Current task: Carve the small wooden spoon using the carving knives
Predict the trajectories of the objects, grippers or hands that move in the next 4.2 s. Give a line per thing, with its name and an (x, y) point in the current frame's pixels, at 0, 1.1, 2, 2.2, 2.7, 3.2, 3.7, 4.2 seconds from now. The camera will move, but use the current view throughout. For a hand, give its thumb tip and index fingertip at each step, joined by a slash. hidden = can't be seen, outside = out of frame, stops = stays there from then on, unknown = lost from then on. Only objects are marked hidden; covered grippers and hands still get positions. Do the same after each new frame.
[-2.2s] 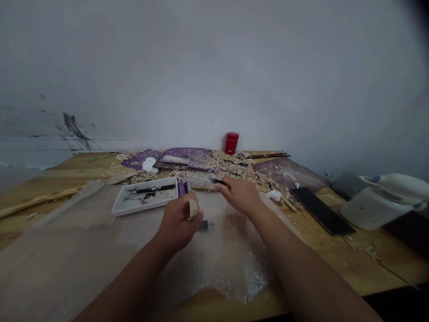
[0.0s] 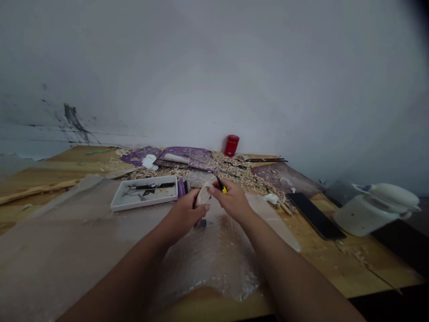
pale wooden spoon blank: (204, 193) (204, 185) (198, 177) (195, 175) (185, 175) (182, 173) (180, 173) (170, 172)
yellow and black utility knife: (223, 188) (223, 186) (214, 190) (213, 189) (207, 201) (205, 200) (184, 188) (195, 193)
crumpled white tissue: (272, 199) (272, 199) (272, 199) (272, 199) (272, 199) (279, 177) (193, 196) (182, 207)
left hand: (209, 206)/(210, 202) (202, 195)/(208, 196) (196, 187)/(198, 197) (198, 187)/(197, 196) (199, 189)/(192, 195) (197, 188)/(189, 193) (194, 186)/(191, 191) (186, 184)/(184, 187)
right hand: (211, 189)/(213, 190) (213, 187)/(215, 183) (208, 194)/(210, 187) (208, 193)/(209, 186) (262, 182)/(259, 183) (284, 181)/(284, 184) (208, 202)/(196, 202) (191, 217)/(183, 203)

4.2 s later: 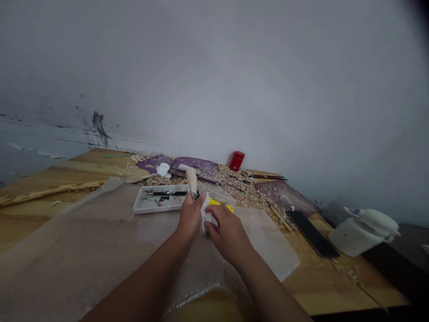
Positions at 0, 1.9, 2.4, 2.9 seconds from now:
crumpled white tissue: (207, 215) (208, 246) (248, 263) (279, 277)
right hand: (211, 224)/(204, 211) (209, 255)/(215, 235) unknown

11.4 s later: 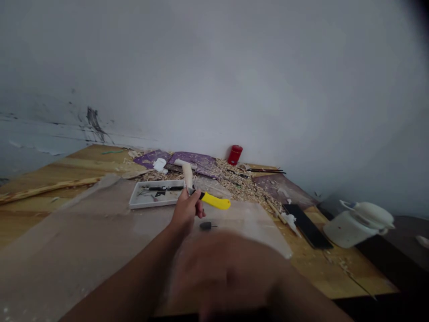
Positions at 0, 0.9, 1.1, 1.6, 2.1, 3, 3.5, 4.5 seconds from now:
pale wooden spoon blank: (188, 179) (192, 185) (190, 184) (180, 183) (204, 188) (202, 191) (203, 190) (206, 187)
yellow and black utility knife: (209, 199) (215, 193) (212, 196) (212, 194) (216, 192) (214, 196) (215, 193) (232, 179)
left hand: (201, 190)/(197, 195) (196, 191)/(197, 199) (195, 190)/(195, 199) (187, 190)/(185, 198) (210, 199)/(208, 203) (206, 202)/(206, 206) (208, 201)/(208, 204) (213, 203)/(210, 205)

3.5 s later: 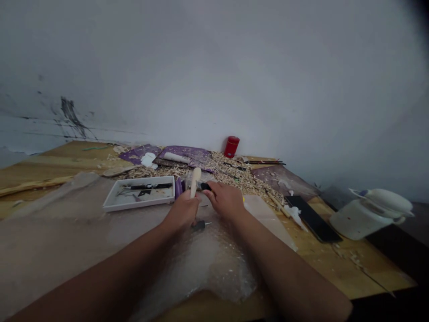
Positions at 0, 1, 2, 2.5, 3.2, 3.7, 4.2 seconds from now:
pale wooden spoon blank: (195, 184) (197, 181) (195, 181) (193, 176) (202, 182) stops
yellow and black utility knife: (209, 188) (228, 170) (221, 201) (209, 196) (213, 192) (215, 188) (213, 193)
left hand: (201, 197)/(200, 200) (205, 199)/(202, 201) (202, 192)/(204, 184) (194, 186)/(195, 188) (202, 192)/(202, 199) stops
right hand: (205, 191)/(207, 185) (226, 175)/(223, 170) (213, 183)/(212, 187) (201, 199)/(202, 196) (205, 198)/(212, 197) (210, 192)/(214, 193) (206, 198)/(212, 197)

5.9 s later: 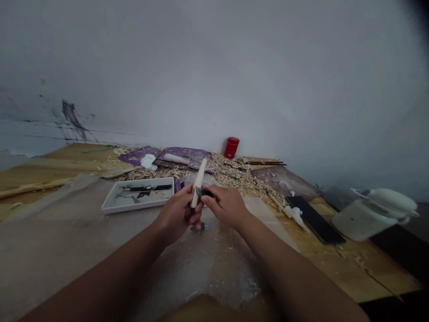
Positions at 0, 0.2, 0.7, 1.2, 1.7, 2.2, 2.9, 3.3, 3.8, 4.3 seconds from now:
yellow and black utility knife: (210, 194) (211, 193) (208, 198) (239, 168) (206, 198) (226, 179) (207, 198) (215, 188) (207, 198) (211, 189)
left hand: (200, 197)/(203, 191) (199, 201)/(206, 188) (203, 203)/(203, 193) (205, 207)/(200, 202) (203, 205)/(202, 198) (203, 212)/(198, 205) (204, 204)/(203, 195) (201, 210)/(199, 202) stops
right hand: (202, 198)/(201, 190) (204, 196)/(203, 187) (201, 202)/(203, 201) (233, 172)/(232, 177) (199, 203)/(204, 206) (221, 179)/(225, 183) (200, 203)/(207, 203) (208, 192)/(216, 193) (200, 201)/(205, 202) (207, 194)/(213, 194)

